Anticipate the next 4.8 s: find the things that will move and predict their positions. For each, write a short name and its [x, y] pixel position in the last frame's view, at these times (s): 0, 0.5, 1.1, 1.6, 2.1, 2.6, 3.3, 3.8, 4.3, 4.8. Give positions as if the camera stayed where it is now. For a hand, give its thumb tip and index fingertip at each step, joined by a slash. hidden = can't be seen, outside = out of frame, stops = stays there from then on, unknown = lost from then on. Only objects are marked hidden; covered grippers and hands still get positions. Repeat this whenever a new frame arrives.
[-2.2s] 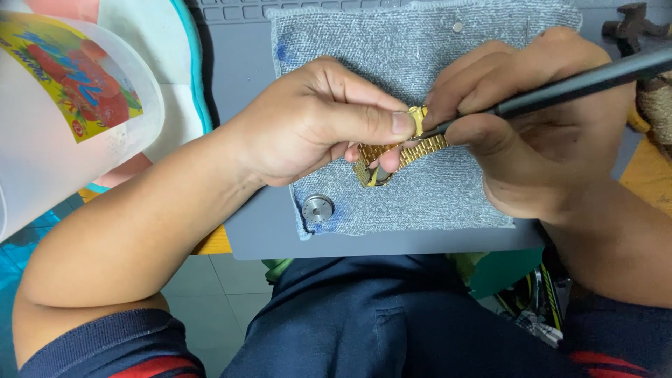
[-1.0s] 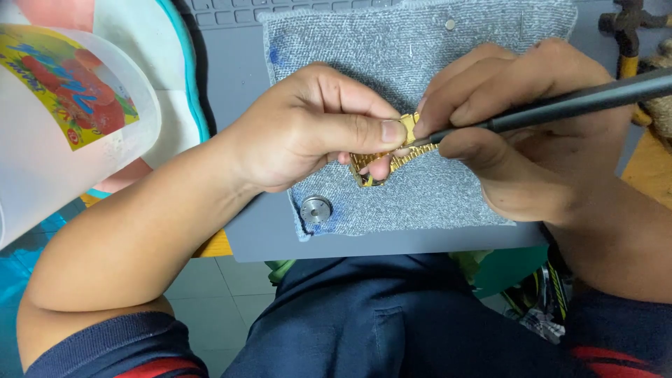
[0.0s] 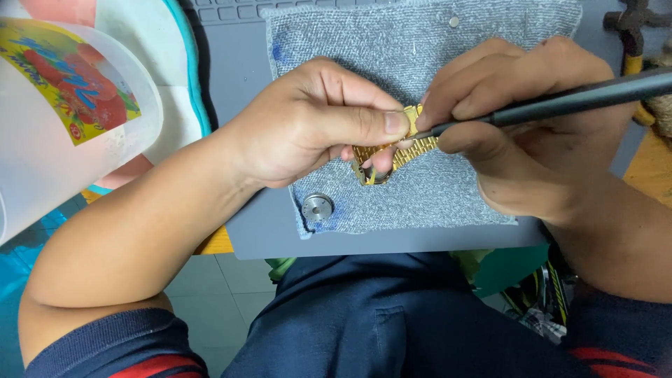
gold metal-band wristwatch: [397, 145] [400, 146] [413, 148] [417, 159] [409, 186] [402, 172] [431, 172] [434, 174] [453, 178] [446, 179]
black pen-shaped spring bar tool: [551, 106] [554, 106] [509, 165] [516, 199] [547, 185] [577, 133] [548, 152] stops
left hand: [401, 129]/[411, 147] [406, 127]/[402, 159] [400, 146]/[401, 166] [421, 189]/[433, 139] [411, 170]/[417, 146] [383, 183]/[387, 137] [409, 182]/[414, 145] [407, 164]/[449, 138] [426, 171]/[446, 151] [431, 174]/[443, 156]
right hand: [441, 139]/[466, 114] [454, 128]/[474, 104] [433, 171]/[453, 130] [441, 166]/[473, 158] [501, 141]/[541, 138] [650, 126]/[591, 94] [544, 31]/[532, 10] [548, 32]/[536, 7] [542, 45]/[527, 22] [566, 47]/[542, 25]

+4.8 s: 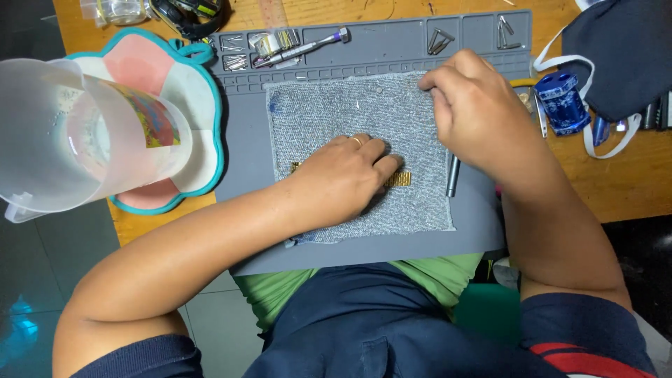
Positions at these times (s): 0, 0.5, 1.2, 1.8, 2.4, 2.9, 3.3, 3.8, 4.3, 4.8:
gold metal-band wristwatch: [391, 180] [379, 142] [365, 109] [362, 111] [366, 125] [374, 128] [374, 130] [385, 127] [374, 132] [380, 132]
left hand: [379, 176]/[387, 165] [381, 151]/[387, 146] [376, 112]/[382, 118] [373, 108]/[376, 119] [380, 129]/[378, 141] [355, 157]/[390, 107] [368, 145]/[364, 124] [373, 143]/[383, 114] [375, 140]/[371, 143] [376, 134]/[374, 145]
right hand: [439, 91]/[424, 81] [413, 114]/[405, 113] [404, 122]/[408, 118] [392, 116]/[392, 116] [383, 138]/[383, 106] [402, 133]/[400, 103] [397, 134]/[396, 108] [408, 135]/[412, 108] [389, 149]/[394, 129] [387, 150]/[404, 113]

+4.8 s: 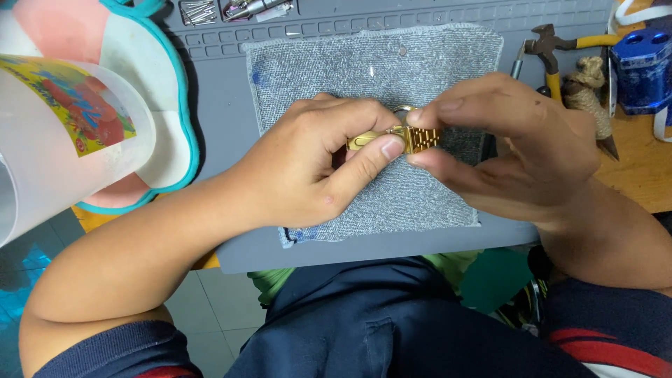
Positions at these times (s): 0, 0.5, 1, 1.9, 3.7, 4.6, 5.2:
gold metal-band wristwatch: [403, 136] [400, 137] [395, 130] [393, 133] [398, 128] stops
black pen-shaped spring bar tool: hidden hidden hidden hidden [510, 116] [514, 89] [615, 157]
left hand: [398, 144]/[394, 154] [398, 147]/[389, 159] [401, 150]/[398, 170] [399, 154]/[411, 165] [396, 146]/[388, 165] [389, 129]/[388, 153] [392, 138]/[379, 166]
right hand: [410, 158]/[443, 110] [413, 161]/[433, 122] [411, 158]/[410, 135] [416, 167]/[434, 141] [555, 35]/[572, 16] [541, 86]/[502, 81] [499, 161]/[502, 132]

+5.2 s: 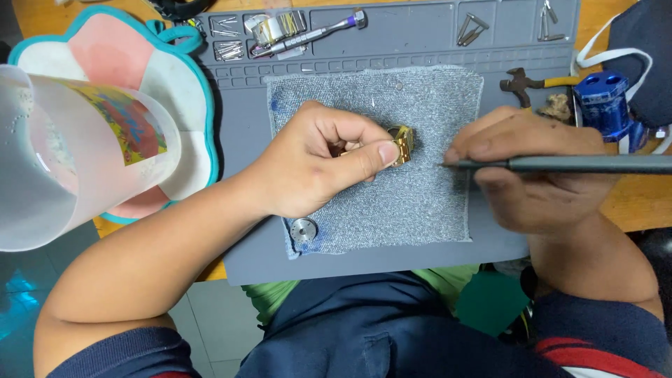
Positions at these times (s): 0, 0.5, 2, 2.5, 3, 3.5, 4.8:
gold metal-band wristwatch: [397, 145] [399, 143] [396, 151] [400, 151] [398, 153] [401, 165] [385, 145]
black pen-shaped spring bar tool: [562, 164] [527, 183] [509, 182] [511, 182] [483, 170] [472, 185] [455, 170]
left hand: [393, 152]/[382, 176] [397, 155]/[383, 181] [395, 158]/[390, 181] [395, 156]/[392, 179] [396, 156]/[390, 181] [391, 161]/[394, 183] [393, 158]/[411, 108]
right hand: [479, 171]/[480, 148] [437, 187]/[452, 165] [436, 193]/[447, 171] [434, 187]/[444, 167] [435, 175]/[442, 148] [420, 186]/[436, 177] [411, 163]/[419, 158]

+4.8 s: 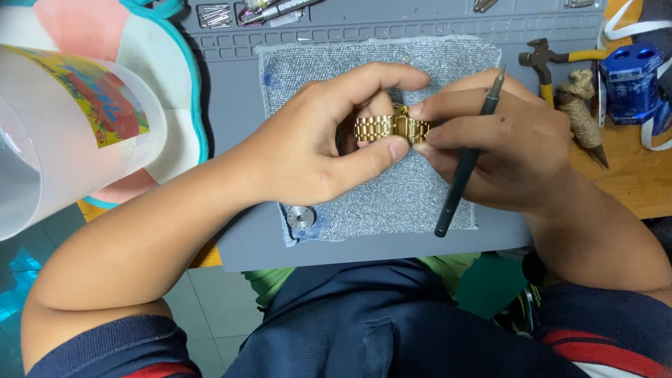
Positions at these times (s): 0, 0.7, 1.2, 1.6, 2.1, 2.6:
gold metal-band wristwatch: [392, 126] [400, 128] [407, 110] [421, 117] [420, 118] [430, 119]
black pen-shaped spring bar tool: [470, 155] [493, 150] [455, 143] [465, 149] stops
left hand: [400, 141]/[422, 82] [404, 140]/[422, 106] [398, 160]/[427, 175] [428, 176]/[427, 184] [421, 147]/[416, 119] [407, 136]/[420, 104]
right hand: [420, 147]/[430, 141] [436, 142]/[448, 111] [475, 123]/[459, 111] [441, 178]/[426, 89] [439, 160]/[446, 142] [433, 134]/[444, 103]

